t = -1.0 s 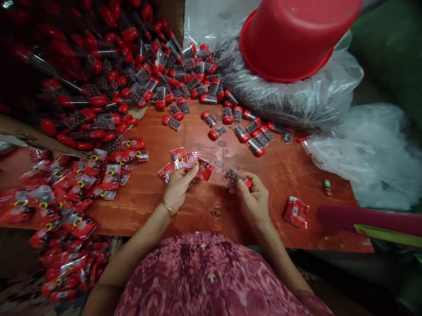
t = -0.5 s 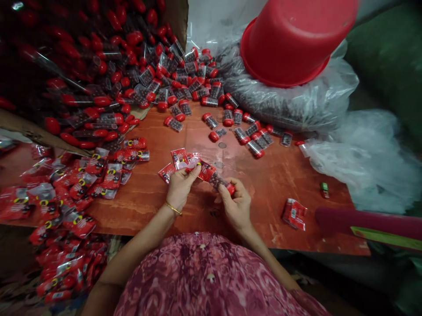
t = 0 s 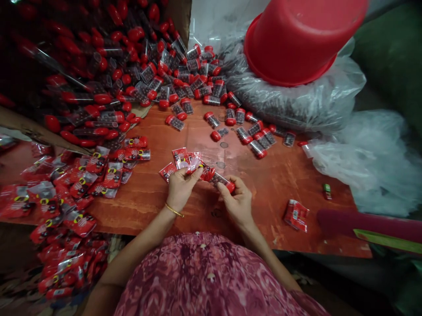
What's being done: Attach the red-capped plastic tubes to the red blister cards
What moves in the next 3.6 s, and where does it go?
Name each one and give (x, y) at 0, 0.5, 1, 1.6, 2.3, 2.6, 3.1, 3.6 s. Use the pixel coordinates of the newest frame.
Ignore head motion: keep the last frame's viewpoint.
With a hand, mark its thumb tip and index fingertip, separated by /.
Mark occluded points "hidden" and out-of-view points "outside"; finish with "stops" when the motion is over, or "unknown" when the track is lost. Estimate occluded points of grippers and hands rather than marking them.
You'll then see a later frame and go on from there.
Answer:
red-capped plastic tube: (224, 183) (223, 182) (220, 184) (219, 186) (213, 175) (199, 173) (173, 175) hidden
red blister card: (206, 174) (205, 171) (202, 171) (202, 172) (201, 169) (194, 169) (169, 173) hidden
left hand: (202, 169)/(202, 172) (202, 165)/(203, 168) (198, 168)/(198, 170) (201, 166)/(200, 171) (204, 168)/(206, 174) (195, 167)/(199, 171) (175, 174)/(178, 178) unknown
right hand: (219, 183)/(222, 182) (221, 182)/(221, 181) (216, 185)/(219, 184) (214, 190)/(217, 186) (210, 177)/(209, 175) (205, 180)/(204, 170) (175, 182)/(172, 177) (139, 161)/(144, 142)

